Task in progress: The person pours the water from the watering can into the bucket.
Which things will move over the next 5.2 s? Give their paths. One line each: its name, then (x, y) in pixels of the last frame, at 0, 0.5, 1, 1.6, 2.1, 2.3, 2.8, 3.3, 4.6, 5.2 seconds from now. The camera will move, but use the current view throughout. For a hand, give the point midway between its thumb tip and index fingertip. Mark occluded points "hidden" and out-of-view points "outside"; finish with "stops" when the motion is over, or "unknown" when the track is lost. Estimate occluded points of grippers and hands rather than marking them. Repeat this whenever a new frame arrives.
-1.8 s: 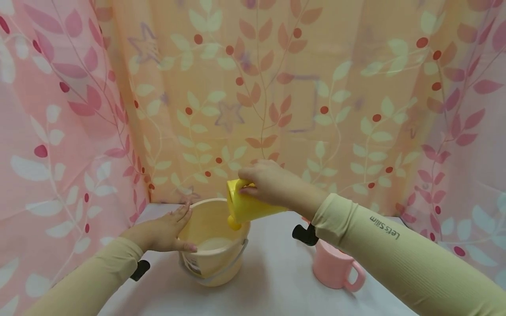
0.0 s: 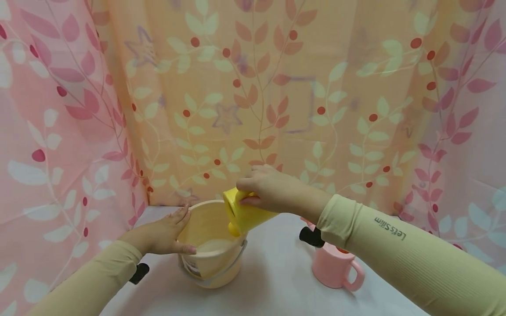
yellow watering can: (251, 211) (255, 209) (266, 206) (277, 212) (283, 220) (287, 224) (296, 226) (291, 238) (280, 253) (280, 255)
right hand: (244, 203) (252, 202) (262, 199) (285, 199) (298, 206) (307, 209) (324, 224) (312, 241) (297, 258) (306, 260)

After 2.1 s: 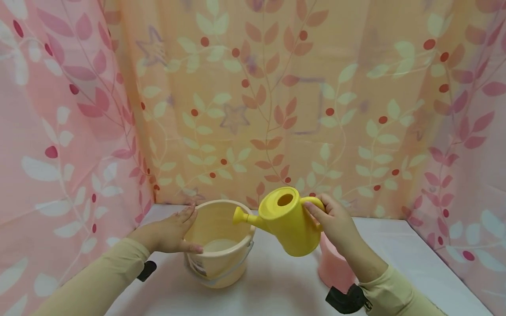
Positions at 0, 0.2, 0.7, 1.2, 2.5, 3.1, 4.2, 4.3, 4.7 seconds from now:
yellow watering can: (290, 222) (294, 225) (303, 228) (298, 240) (286, 254) stops
pink watering can: (336, 264) (336, 264) (336, 264) (336, 264) (336, 264) (336, 264) (336, 264) (336, 264) (347, 264)
right hand: (306, 208) (316, 211) (332, 227) (320, 244) (303, 261) (313, 262) (370, 266) (365, 268) (361, 276)

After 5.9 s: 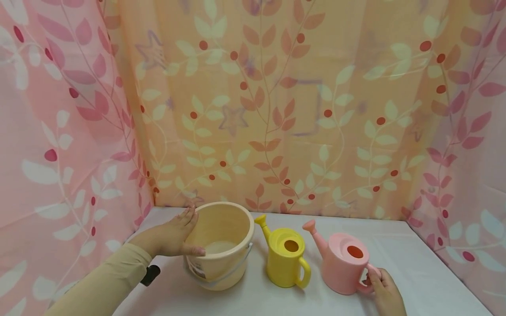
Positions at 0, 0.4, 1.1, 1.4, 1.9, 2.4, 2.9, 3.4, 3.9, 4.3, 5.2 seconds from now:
pink watering can: (345, 263) (348, 266) (350, 252) (343, 238) (326, 216) (309, 202) (292, 198) (285, 200) (284, 205) (285, 205) (280, 207)
right hand: (370, 272) (374, 270) (375, 255) (366, 242) (352, 216) (333, 195) (312, 184) (300, 186) (296, 191) (294, 190) (287, 191)

